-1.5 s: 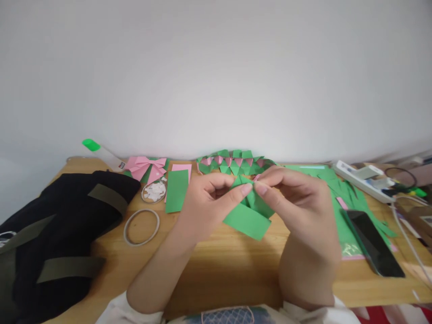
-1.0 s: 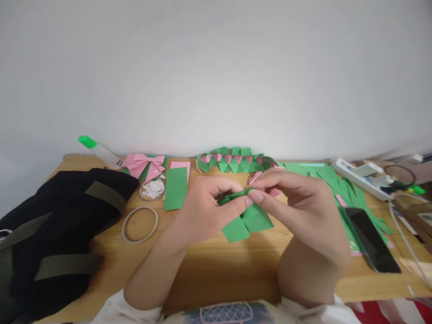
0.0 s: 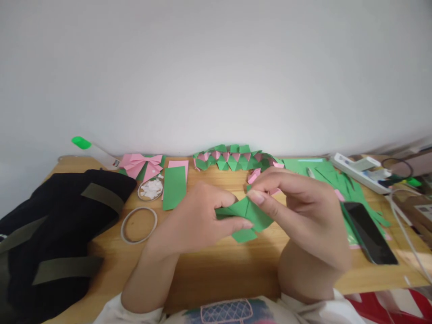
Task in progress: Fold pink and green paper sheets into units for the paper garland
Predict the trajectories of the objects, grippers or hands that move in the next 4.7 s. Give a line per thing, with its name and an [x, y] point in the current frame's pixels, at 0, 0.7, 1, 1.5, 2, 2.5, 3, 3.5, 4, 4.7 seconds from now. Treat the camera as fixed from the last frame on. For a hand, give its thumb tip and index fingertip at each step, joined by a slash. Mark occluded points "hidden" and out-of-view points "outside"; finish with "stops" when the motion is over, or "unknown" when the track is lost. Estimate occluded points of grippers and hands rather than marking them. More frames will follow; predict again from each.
green folded origami paper: [246, 215] [246, 181] [245, 162] [253, 178] [269, 169] [275, 164] [274, 158] [267, 152] [259, 158] [257, 160]
left hand: [251, 220]/[219, 228] [223, 168]/[221, 175] [218, 156]/[214, 169] [215, 171]/[225, 166] [247, 209]/[266, 188] [245, 200]/[265, 186] [239, 187]/[253, 173] [227, 178]/[248, 155] [242, 185]/[248, 169] [239, 180]/[243, 172]
right hand: [252, 190]/[257, 205] [286, 171]/[294, 134] [257, 193]/[239, 175] [248, 205]/[246, 193] [257, 203]/[256, 195] [293, 185]/[290, 195] [288, 176]/[291, 191] [284, 165]/[291, 177] [271, 171]/[277, 184] [256, 177]/[275, 184]

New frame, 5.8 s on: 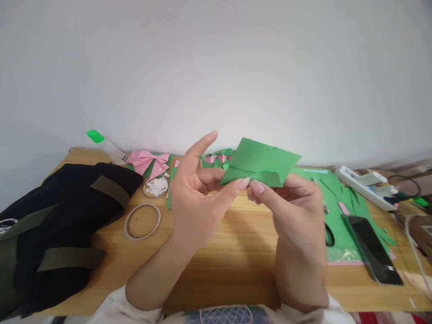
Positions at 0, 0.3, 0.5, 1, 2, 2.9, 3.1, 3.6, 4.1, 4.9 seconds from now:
green folded origami paper: [261, 164] [257, 161] [255, 160] [261, 157] [253, 166] [259, 173] [258, 181] [247, 191] [236, 162] [259, 179]
left hand: [249, 178]/[216, 132] [246, 176]/[211, 136] [242, 174]/[211, 139] [252, 177]/[221, 138] [248, 178]/[248, 176] [252, 197]/[253, 223] [261, 216]/[267, 230] [250, 185]/[246, 181] [236, 164]/[233, 154] [239, 182]/[256, 167]
right hand: [249, 184]/[255, 190] [261, 183]/[258, 205] [256, 181]/[258, 198] [264, 182]/[268, 198] [258, 184]/[268, 205] [276, 169]/[279, 171] [280, 168]/[290, 165] [262, 179]/[264, 162] [255, 182]/[238, 177] [263, 194]/[249, 193]

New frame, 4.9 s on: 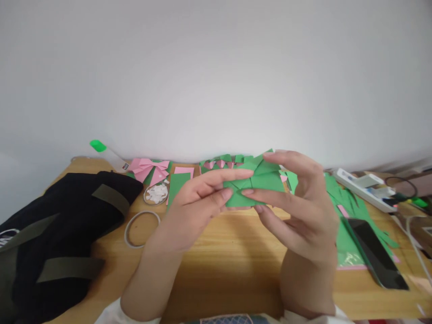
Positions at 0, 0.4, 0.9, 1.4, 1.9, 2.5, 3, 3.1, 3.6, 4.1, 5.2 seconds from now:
green folded origami paper: [255, 184] [264, 189] [268, 193] [263, 183] [270, 176] [263, 174] [270, 180] [270, 180] [274, 176] [273, 177] [274, 173]
left hand: [236, 188]/[252, 173] [244, 202]/[269, 185] [254, 214]/[282, 194] [252, 207]/[279, 188] [262, 196]/[263, 186] [250, 186]/[249, 182] [255, 190]/[252, 188] [255, 190]/[253, 189] [250, 188]/[245, 189] [245, 186]/[238, 190] [244, 188]/[248, 179]
right hand: [260, 198]/[246, 198] [264, 204]/[255, 206] [273, 199]/[277, 208] [274, 184]/[278, 188] [281, 179]/[285, 188] [273, 182]/[287, 178] [275, 186]/[287, 199] [274, 186]/[285, 199] [280, 179]/[293, 195] [280, 179]/[292, 195] [283, 176]/[297, 191]

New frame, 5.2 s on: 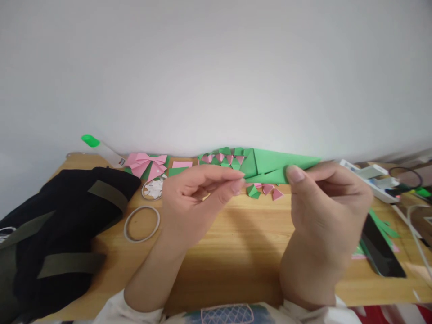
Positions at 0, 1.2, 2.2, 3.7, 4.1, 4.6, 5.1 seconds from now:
green folded origami paper: [273, 166] [281, 168] [277, 169] [275, 170] [276, 172] [253, 179] [256, 181]
left hand: [241, 182]/[245, 173] [247, 187]/[248, 182] [242, 185]/[244, 169] [252, 186]/[247, 157] [245, 185]/[249, 150] [239, 168]/[241, 158] [248, 184]/[249, 174]
right hand: [284, 168]/[299, 185] [286, 178]/[295, 197] [280, 176]/[289, 192] [278, 178]/[284, 193] [280, 176]/[288, 190] [259, 182]/[265, 195] [261, 181]/[268, 165]

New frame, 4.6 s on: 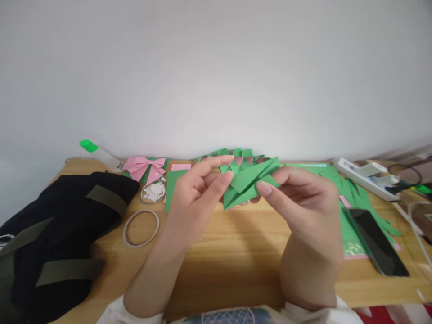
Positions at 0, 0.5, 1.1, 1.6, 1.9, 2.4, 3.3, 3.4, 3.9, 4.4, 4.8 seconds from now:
green folded origami paper: [250, 181] [252, 183] [246, 187] [228, 166] [232, 165] [238, 170] [246, 173] [248, 175] [251, 178] [248, 179] [247, 182]
left hand: [235, 170]/[237, 160] [245, 186]/[245, 176] [251, 199]/[253, 187] [240, 176]/[236, 167] [244, 176]/[240, 168] [245, 185]/[241, 167] [243, 189]/[245, 174] [244, 190]/[247, 177] [248, 193]/[248, 184] [246, 184]/[249, 183] [242, 181]/[242, 192]
right hand: [256, 183]/[262, 196] [257, 182]/[263, 167] [248, 188]/[253, 166] [236, 196]/[242, 216] [233, 195]/[246, 224] [246, 190]/[255, 202] [250, 184]/[255, 195] [250, 184]/[258, 196] [255, 178]/[259, 185] [257, 179]/[259, 193] [258, 185]/[264, 175]

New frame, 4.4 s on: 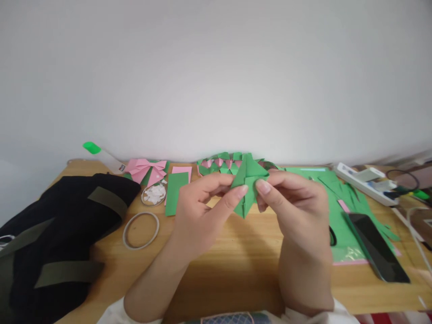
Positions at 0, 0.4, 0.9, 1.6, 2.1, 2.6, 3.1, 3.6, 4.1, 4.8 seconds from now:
green folded origami paper: [248, 183] [248, 185] [250, 189] [249, 192] [248, 189] [247, 188] [249, 178] [257, 175] [264, 172] [264, 166]
left hand: [246, 187]/[249, 186] [243, 184]/[242, 196] [247, 190]/[250, 200] [247, 191]/[250, 198] [244, 189]/[248, 195] [251, 195]/[252, 198] [250, 200]/[248, 195] [252, 200]/[253, 195] [247, 194]/[242, 188] [225, 177]/[216, 171]
right hand: [257, 182]/[259, 196] [258, 189]/[264, 179] [259, 188]/[264, 193] [259, 190]/[263, 196] [254, 188]/[260, 194] [261, 184]/[262, 196] [252, 186]/[262, 202] [259, 183]/[266, 203] [277, 172]/[279, 185] [280, 175]/[279, 189]

